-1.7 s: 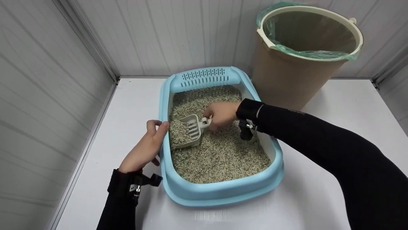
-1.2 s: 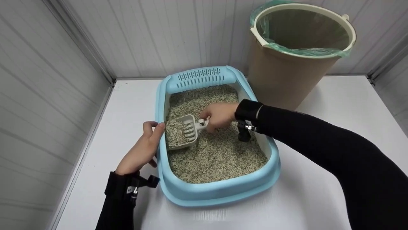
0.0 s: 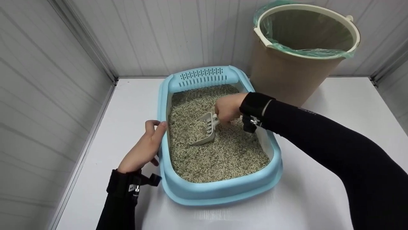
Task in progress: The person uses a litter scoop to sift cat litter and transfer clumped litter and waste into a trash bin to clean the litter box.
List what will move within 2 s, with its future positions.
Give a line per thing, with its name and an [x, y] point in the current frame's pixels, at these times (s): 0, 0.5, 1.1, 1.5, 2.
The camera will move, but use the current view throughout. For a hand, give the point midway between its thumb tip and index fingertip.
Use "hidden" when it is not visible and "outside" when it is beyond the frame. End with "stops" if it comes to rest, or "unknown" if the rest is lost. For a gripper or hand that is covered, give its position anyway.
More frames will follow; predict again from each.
white slotted litter scoop: [203, 129] [189, 130] [184, 124] [184, 129] hidden
right hand: [226, 117] [210, 125] [209, 122] [212, 128] unknown

